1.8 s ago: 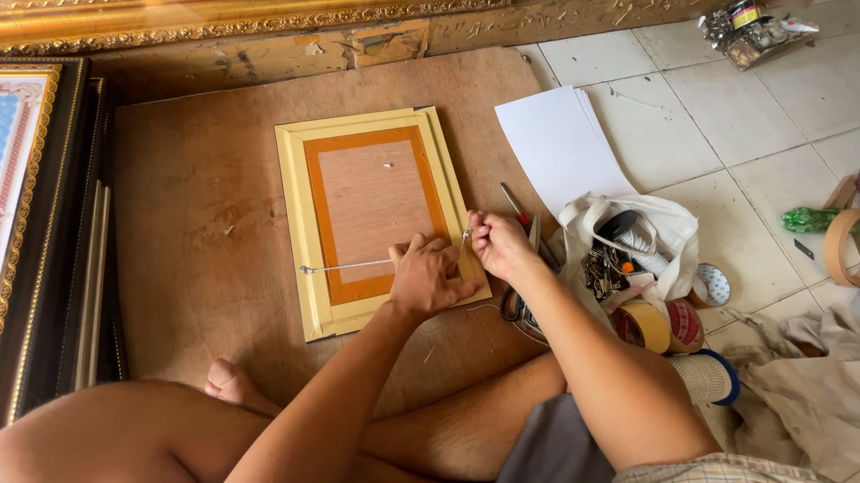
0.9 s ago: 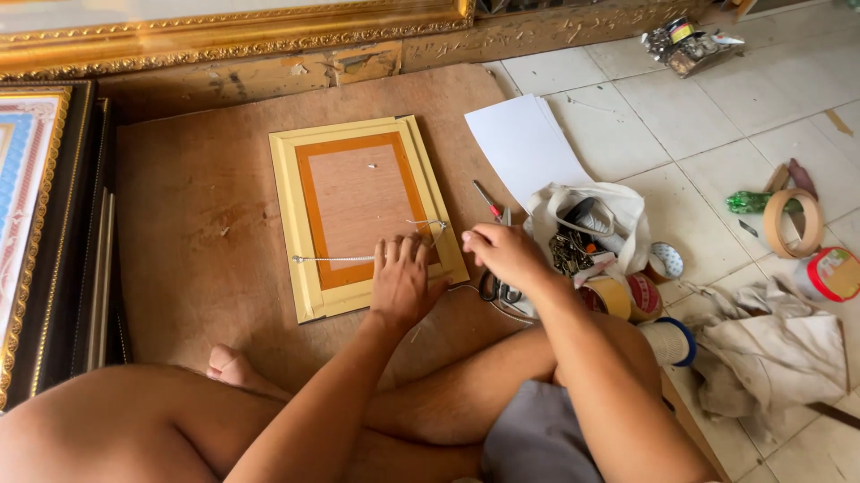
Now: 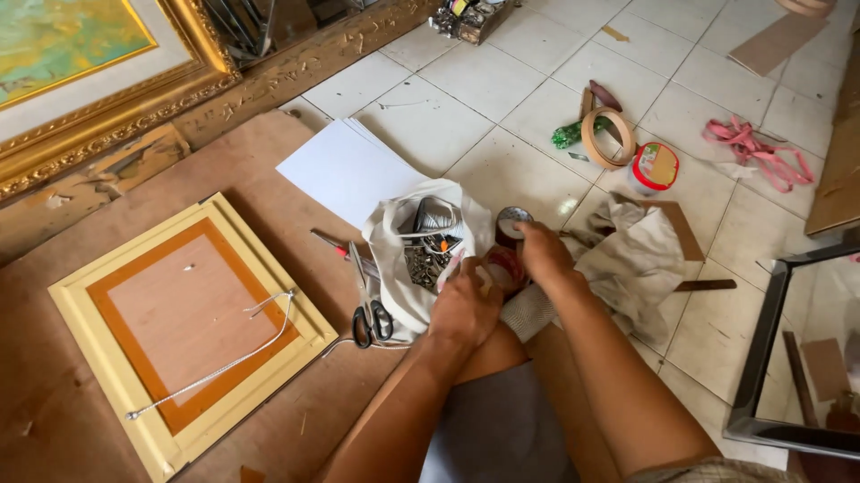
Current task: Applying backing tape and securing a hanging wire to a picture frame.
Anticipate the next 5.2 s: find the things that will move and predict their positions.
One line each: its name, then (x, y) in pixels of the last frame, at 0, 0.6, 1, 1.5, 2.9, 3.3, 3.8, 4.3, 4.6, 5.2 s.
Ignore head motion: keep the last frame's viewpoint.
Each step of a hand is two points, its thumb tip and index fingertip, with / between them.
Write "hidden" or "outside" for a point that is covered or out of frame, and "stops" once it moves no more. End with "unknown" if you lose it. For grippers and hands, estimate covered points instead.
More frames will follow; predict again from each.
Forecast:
brown packing tape roll: (512, 225) (374, 251) (154, 405) (134, 378) (108, 359) (107, 396) (111, 418) (122, 421) (108, 434) (139, 360)
left hand: (498, 292)/(480, 269) (350, 265)/(350, 263) (126, 445)/(141, 417) (126, 429)/(122, 425) (106, 406)/(125, 386) (59, 419)/(92, 428) (75, 424)/(80, 456) (75, 390)/(109, 401) (80, 393)/(125, 399) (129, 396)/(77, 373)
right hand: (530, 240)/(513, 227) (385, 222)/(376, 240) (112, 381)/(104, 374) (123, 420)/(115, 323) (127, 382)/(89, 330) (117, 385)/(73, 354) (125, 387)/(71, 375) (151, 384)/(151, 368) (118, 402)/(108, 398) (161, 330)/(157, 334)

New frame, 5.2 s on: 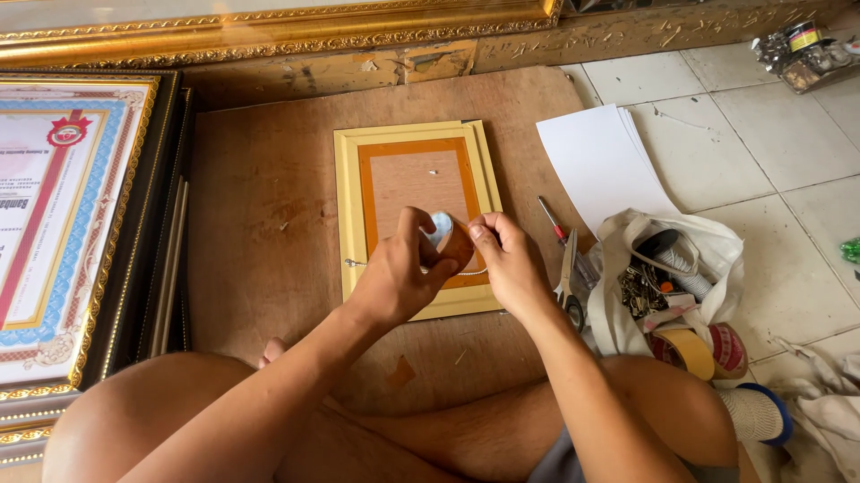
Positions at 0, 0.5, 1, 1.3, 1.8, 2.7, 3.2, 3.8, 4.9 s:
brown packing tape roll: (447, 244) (434, 290) (426, 291) (429, 300) (418, 286) (415, 289) (414, 295) stops
black-handled scissors: (567, 284) (567, 284) (562, 290) (552, 288) (529, 254) (520, 291) stops
left hand: (447, 270)/(428, 233) (463, 273)/(466, 242) (456, 266)/(460, 235) (451, 271)/(456, 235) (436, 251)/(453, 228) (436, 262)/(450, 223) (436, 276)/(453, 234) stops
right hand: (476, 230)/(467, 231) (464, 237)/(459, 242) (553, 287)/(584, 290) (538, 282)/(561, 288) (525, 267)/(533, 261) (517, 314)/(506, 279) (517, 306)/(506, 280) stops

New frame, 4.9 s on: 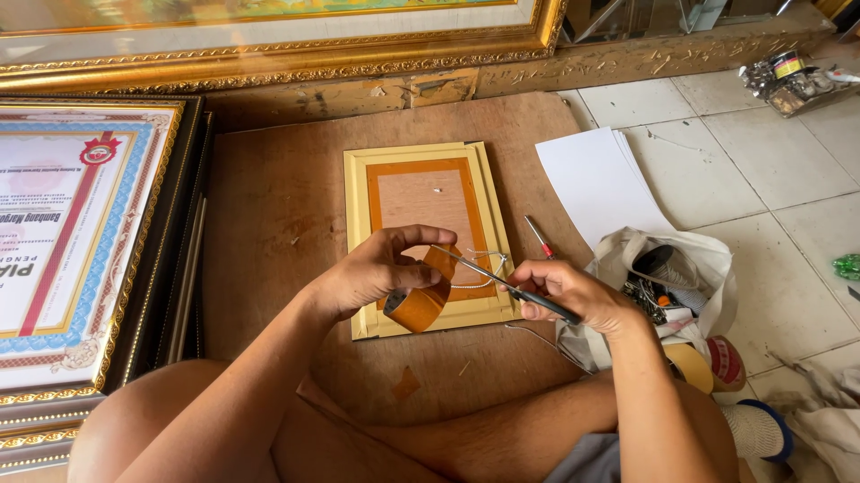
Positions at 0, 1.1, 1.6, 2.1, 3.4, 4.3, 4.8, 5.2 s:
brown packing tape roll: (417, 301) (419, 306) (416, 302) (411, 301) (413, 300) (411, 301) (405, 286) (407, 292)
black-handled scissors: (509, 286) (506, 287) (497, 282) (509, 284) (506, 286) (502, 301) (541, 269) (527, 274)
left hand: (436, 285)/(452, 242) (439, 284)/(459, 242) (436, 282)/(455, 238) (433, 282)/(453, 234) (432, 279)/(450, 229) (430, 283)/(450, 231) (413, 265)/(436, 213) (416, 268)/(438, 214)
right hand: (516, 312)/(509, 291) (520, 317)/(513, 294) (518, 309)/(513, 292) (527, 312)/(518, 294) (517, 311)/(513, 293) (527, 337)/(506, 309) (536, 284)/(549, 271) (537, 301)/(534, 289)

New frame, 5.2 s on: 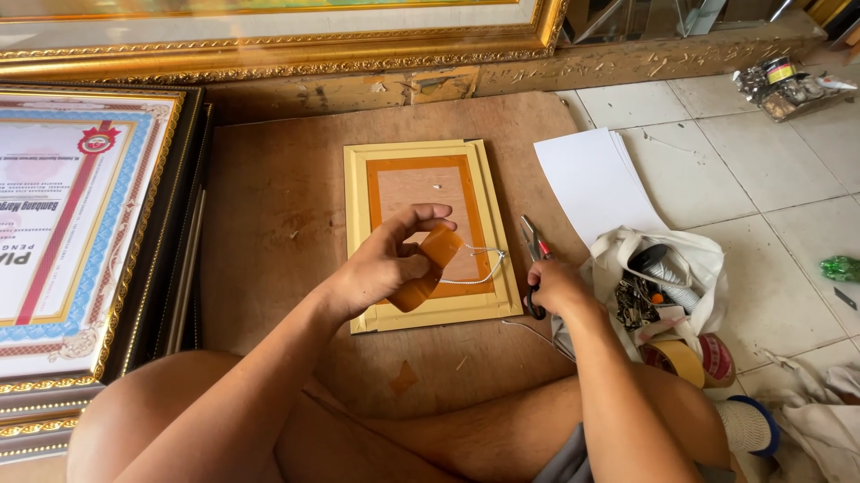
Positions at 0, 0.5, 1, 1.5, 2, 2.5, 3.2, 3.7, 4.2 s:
brown packing tape roll: (415, 284) (416, 287) (427, 304) (414, 313) (404, 347) (421, 362) stops
black-handled scissors: (535, 268) (535, 286) stops
white hanging cord: (454, 282) (454, 282) (454, 282) (454, 282) (454, 282) (454, 282) (454, 282) (454, 282) (472, 248)
small cut strip of brown tape: hidden hidden hidden (449, 267) (503, 235) (471, 252) (450, 239) (519, 219) (476, 235)
left hand: (424, 261)/(446, 209) (441, 266)/(450, 210) (448, 297)/(466, 236) (449, 302)/(438, 305) (446, 330)/(436, 324) (473, 297)/(457, 283) (434, 232)/(441, 241) (438, 289)/(433, 272) (474, 262)/(469, 241)
right hand: (536, 298)/(532, 286) (515, 284)/(519, 283) (465, 264)/(466, 275) (456, 266)/(454, 274) (507, 239)/(500, 241) (473, 263)/(476, 211) (455, 251)/(455, 246) (525, 219)/(528, 217) (479, 234)/(481, 231)

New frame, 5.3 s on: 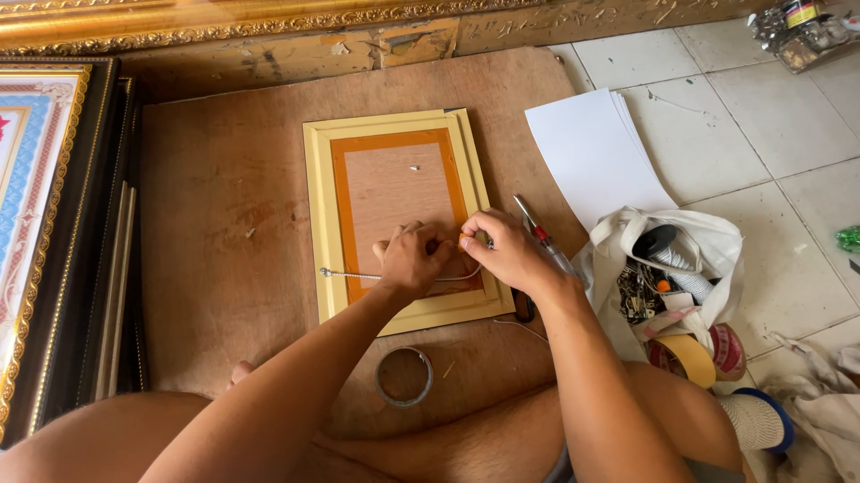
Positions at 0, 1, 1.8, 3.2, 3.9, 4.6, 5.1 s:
white hanging cord: (447, 279) (450, 282) (450, 282) (455, 283) (452, 248) stops
right hand: (467, 241)/(471, 243) (454, 244)/(463, 234) (458, 248)/(448, 210) (466, 244)/(459, 206) (457, 256)/(453, 211) (463, 240)/(457, 211) (467, 245)/(457, 240)

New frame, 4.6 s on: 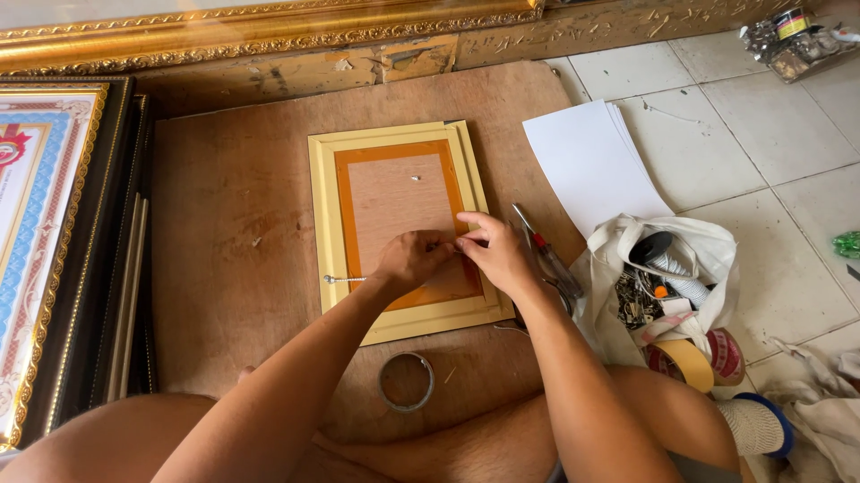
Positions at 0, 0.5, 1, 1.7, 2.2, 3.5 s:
white hanging cord: (447, 246) (449, 246) (451, 245) (449, 247) (453, 244) (449, 275)
left hand: (450, 251)/(450, 252) (448, 247)/(447, 255) (449, 246)/(447, 255) (448, 245)/(446, 255) (448, 247)/(447, 252) (459, 290)/(446, 282)
right hand: (462, 245)/(455, 217) (465, 250)/(456, 246) (466, 248)/(460, 245) (454, 256)/(451, 240) (467, 247)/(463, 243) (462, 264)/(471, 258)

